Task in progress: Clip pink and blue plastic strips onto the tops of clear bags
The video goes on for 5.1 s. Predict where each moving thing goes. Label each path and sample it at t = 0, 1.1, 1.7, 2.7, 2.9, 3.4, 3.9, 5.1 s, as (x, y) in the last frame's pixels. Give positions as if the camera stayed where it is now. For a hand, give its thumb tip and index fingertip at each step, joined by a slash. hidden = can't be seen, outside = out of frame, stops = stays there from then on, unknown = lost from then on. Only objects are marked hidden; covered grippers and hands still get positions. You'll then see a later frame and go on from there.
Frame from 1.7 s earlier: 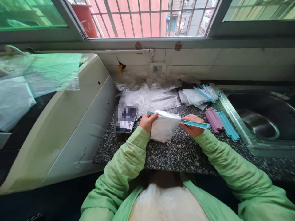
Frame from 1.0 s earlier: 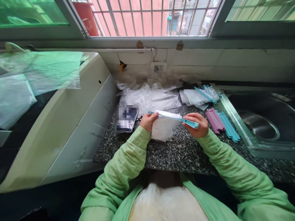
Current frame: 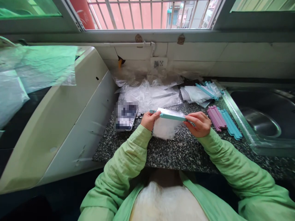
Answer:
blue plastic sealing clip: (171, 116) (167, 114) (167, 114) (173, 124) (171, 122) (171, 122) (173, 119) (183, 107)
small folded clear plastic bag: (166, 125) (165, 126) (165, 126) (167, 133) (166, 132) (166, 133) (168, 131) (178, 120)
left hand: (162, 111)/(160, 114) (162, 113)/(159, 116) (162, 114)/(159, 116) (171, 119)/(166, 121) (171, 119)/(166, 121) (171, 119)/(165, 122) (171, 119)/(165, 122) (172, 123)/(165, 128)
right hand: (185, 121)/(184, 118) (181, 120)/(180, 118) (181, 120)/(180, 118) (177, 126)/(175, 121) (176, 126)/(177, 127) (177, 126)/(179, 128) (180, 123)/(181, 125) (189, 112)/(189, 115)

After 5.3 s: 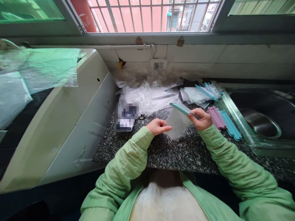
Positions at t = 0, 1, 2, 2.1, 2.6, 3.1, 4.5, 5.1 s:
blue plastic sealing clip: (182, 110) (174, 113) (167, 105) (167, 105) (168, 107) (173, 115) (201, 93) (200, 91)
small folded clear plastic bag: (177, 122) (172, 124) (170, 117) (169, 117) (170, 118) (171, 127) (194, 97) (191, 95)
left hand: (173, 129)/(165, 131) (165, 114)/(161, 114) (160, 110)/(155, 109) (159, 109)/(154, 109) (160, 110)/(156, 110) (168, 117)/(166, 116) (192, 105)/(191, 101) (188, 111)/(189, 110)
right hand: (188, 114)/(188, 116) (179, 123)/(180, 123) (176, 126)/(179, 129) (177, 126)/(178, 129) (179, 123)/(180, 120) (185, 117)/(184, 114) (203, 98)/(206, 99) (200, 96)/(202, 94)

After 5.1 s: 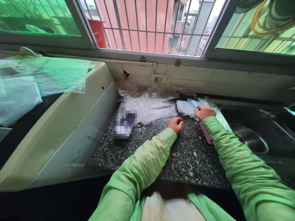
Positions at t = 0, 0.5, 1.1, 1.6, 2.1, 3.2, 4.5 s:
large crinkled clear plastic bag: hidden (149, 107) (156, 114) (167, 124) (169, 126) (162, 130) (161, 129)
left hand: (183, 122)/(184, 121) (150, 128)/(151, 128) (151, 128)/(152, 126) (154, 125)/(154, 122) (150, 124)/(151, 124) (153, 132)/(155, 132) (146, 141)/(150, 137)
right hand: (194, 109)/(196, 108) (149, 119)/(151, 116) (164, 121)/(165, 123) (181, 132)/(180, 134) (190, 125)/(190, 127) (175, 135)/(175, 133) (173, 137)/(175, 138)

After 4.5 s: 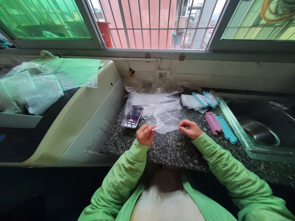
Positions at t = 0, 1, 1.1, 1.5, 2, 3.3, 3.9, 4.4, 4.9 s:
large crinkled clear plastic bag: (166, 120) (172, 140) (173, 141) (175, 143) (174, 146) (177, 141) (167, 117) (172, 139) (175, 143)
left hand: (153, 130)/(156, 126) (154, 169)/(160, 163) (155, 171)/(162, 165) (159, 177)/(165, 172) (152, 124)/(152, 121) (153, 118)/(150, 120) (151, 94)/(146, 98) (151, 160)/(156, 159) (160, 172)/(161, 171)
right hand: (178, 127)/(180, 128) (193, 134)/(190, 136) (193, 125)/(188, 128) (177, 113)/(180, 114) (181, 118)/(182, 118) (190, 107)/(185, 112) (186, 96)/(189, 94) (206, 151)/(201, 151) (204, 151)/(202, 149)

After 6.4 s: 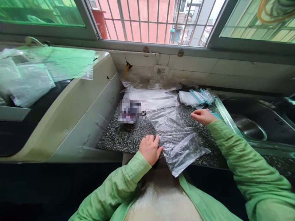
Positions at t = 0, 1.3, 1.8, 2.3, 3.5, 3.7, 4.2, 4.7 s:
large crinkled clear plastic bag: (176, 139) (176, 133) (170, 125) (166, 122) (168, 130) (168, 133) (167, 135) (165, 132)
left hand: (162, 146)/(158, 136) (152, 110)/(152, 110) (148, 101)/(148, 102) (146, 97)/(147, 98) (154, 152)/(156, 151) (154, 155)/(155, 154) (155, 159)/(157, 161) (151, 122)/(149, 126)
right hand: (189, 115)/(191, 118) (178, 102)/(177, 100) (172, 102)/(175, 100) (182, 101)/(180, 102) (193, 137)/(186, 138) (199, 139)/(192, 138) (194, 157)/(190, 153) (181, 122)/(182, 125)

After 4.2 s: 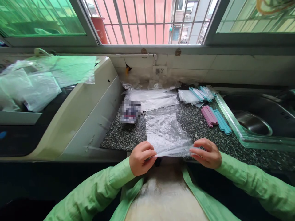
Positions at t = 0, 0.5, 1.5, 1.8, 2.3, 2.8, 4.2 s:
large crinkled clear plastic bag: (166, 133) (164, 130) (163, 126) (164, 125) (162, 125) (161, 127) (170, 136)
left hand: (155, 156)/(156, 157) (149, 121)/(148, 125) (151, 140)/(149, 133) (152, 138)/(152, 135) (150, 136)/(148, 139) (149, 139)/(148, 142) (158, 143)/(161, 141)
right hand: (193, 154)/(189, 150) (179, 120)/(181, 123) (182, 116)/(182, 116) (182, 138)/(185, 132) (181, 134)/(182, 133) (184, 132)/(180, 132) (180, 151)/(176, 151)

